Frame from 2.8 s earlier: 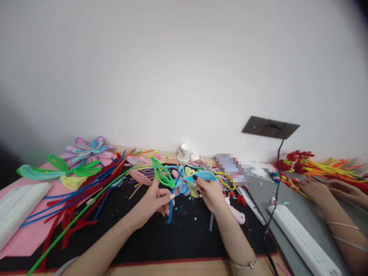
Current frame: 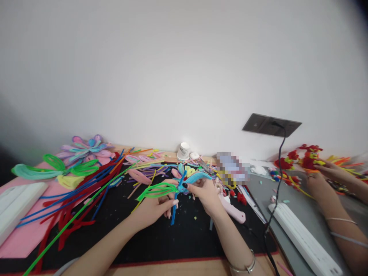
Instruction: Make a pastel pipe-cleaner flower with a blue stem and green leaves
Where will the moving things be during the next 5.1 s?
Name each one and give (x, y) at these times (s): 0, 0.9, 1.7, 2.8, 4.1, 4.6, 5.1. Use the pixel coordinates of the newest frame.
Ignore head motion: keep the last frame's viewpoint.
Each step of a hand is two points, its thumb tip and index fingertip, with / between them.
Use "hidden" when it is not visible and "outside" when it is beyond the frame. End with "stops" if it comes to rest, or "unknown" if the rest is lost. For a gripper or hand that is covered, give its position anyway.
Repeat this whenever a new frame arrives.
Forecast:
left hand: (178, 200)/(177, 198) (178, 200)/(179, 195) (178, 200)/(180, 191) (177, 197)/(176, 190) stops

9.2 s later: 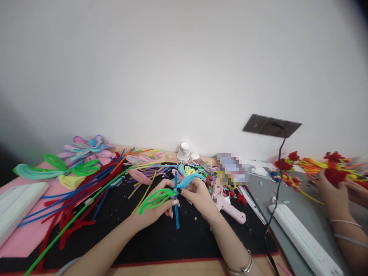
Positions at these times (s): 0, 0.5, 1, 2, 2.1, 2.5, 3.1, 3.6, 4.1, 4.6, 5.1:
blue pipe-cleaner stem with green leaf: (163, 196) (162, 199) (165, 199) (166, 190) (166, 191) (163, 191) (165, 192) (165, 191) (164, 191) (161, 190) (159, 187)
left hand: (178, 199)/(175, 190) (178, 202)/(175, 185) (180, 203)/(178, 187) (173, 191)/(176, 188) (173, 190)/(176, 190) (174, 190)/(175, 190) (174, 189)/(172, 200) (173, 188)/(172, 199) (173, 188)/(171, 199) (172, 186)/(170, 198) (171, 184)/(169, 195)
right hand: (179, 189)/(179, 186) (180, 192)/(177, 186) (180, 190)/(177, 188) (185, 183)/(186, 189) (184, 183)/(187, 190) (183, 184)/(188, 192) (183, 185)/(187, 193) (182, 186)/(182, 187) (184, 184)/(185, 190) (184, 184)/(184, 190) (179, 193)/(182, 188)

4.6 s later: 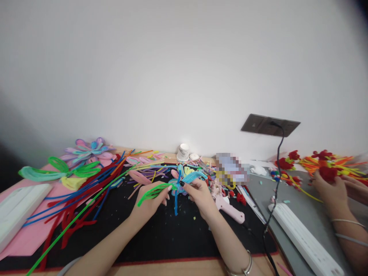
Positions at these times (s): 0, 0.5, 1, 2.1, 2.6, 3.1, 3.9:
light blue pipe-cleaner petal: (191, 176) (189, 176) (188, 175) (187, 174) (188, 172) (191, 170) (183, 174)
left hand: (170, 186)/(168, 197) (169, 183)/(167, 194) (170, 185)/(168, 196) (170, 185)/(168, 197) (170, 185)/(170, 189) (167, 182)/(167, 179) (171, 185)/(172, 185)
right hand: (183, 184)/(182, 190) (177, 193)/(180, 188) (177, 195)/(180, 190) (176, 196)/(178, 189) (179, 194)/(180, 190) (180, 192)/(184, 187) (176, 198)/(181, 189)

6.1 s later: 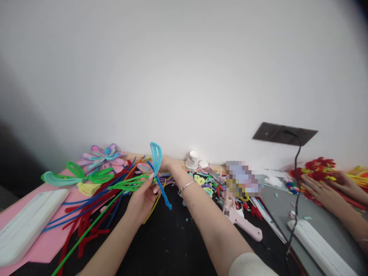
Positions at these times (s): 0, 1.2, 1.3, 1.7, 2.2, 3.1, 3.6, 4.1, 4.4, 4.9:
blue pipe-cleaner stem with green leaf: (136, 183) (159, 191) (161, 192) (164, 194) (160, 192) (155, 191) (149, 188) (163, 178) (169, 183) (170, 184)
light blue pipe-cleaner petal: (156, 157) (187, 178) (189, 180) (190, 185) (188, 182) (185, 179) (176, 174) (187, 163) (193, 170) (194, 173)
pink pipe-cleaner petal: hidden (211, 169) (219, 172) (222, 183) (188, 167) hidden hidden hidden hidden hidden
pink and mint pipe-cleaner petal: (146, 168) (146, 168) (146, 168) (146, 168) (146, 168) (146, 157) (198, 154) (217, 180) (216, 181) (208, 185)
left hand: (155, 176)/(155, 176) (174, 189)/(172, 199) (175, 191)/(174, 200) (178, 193)/(179, 193) (177, 191)/(177, 193) (172, 192)/(175, 194) (167, 190)/(167, 194) (179, 176)/(177, 177) (184, 182)/(182, 183) (184, 184)/(182, 187)
right hand: (154, 165)/(155, 164) (210, 173)/(210, 169) (215, 174)/(217, 170) (217, 182)/(221, 177) (188, 170)/(189, 163) (150, 159)/(151, 160) (196, 154)/(198, 157) (213, 185)/(210, 182) (211, 188)/(210, 186) (205, 193)/(207, 195)

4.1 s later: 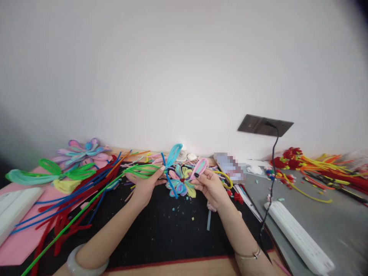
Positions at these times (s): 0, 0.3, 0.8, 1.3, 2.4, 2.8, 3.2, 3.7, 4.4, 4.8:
blue pipe-cleaner stem with green leaf: (148, 170) (155, 175) (156, 176) (156, 177) (157, 179) (160, 181) (161, 182) (161, 182) (154, 177) (149, 174)
light blue pipe-cleaner petal: (173, 155) (179, 161) (180, 164) (180, 165) (182, 168) (187, 171) (188, 173) (189, 173) (179, 163) (175, 160)
pink and mint pipe-cleaner petal: (199, 169) (199, 170) (191, 174) (192, 175) (199, 182) (195, 181) (190, 183) (190, 182) (198, 175) (204, 172)
left hand: (165, 167)/(163, 169) (170, 173)/(169, 174) (170, 175)/(169, 178) (170, 175)/(169, 179) (172, 177)/(172, 180) (174, 180)/(175, 183) (176, 181)/(177, 184) (177, 182)/(178, 185) (169, 175)/(169, 176) (165, 172)/(165, 172)
right hand: (197, 174)/(195, 172) (196, 177)/(195, 176) (191, 182)/(192, 184) (189, 182)/(189, 179) (190, 185)/(188, 181) (187, 185)/(190, 182) (185, 187)/(187, 184) (185, 187)/(188, 185) (195, 178)/(197, 178) (201, 173)/(203, 174)

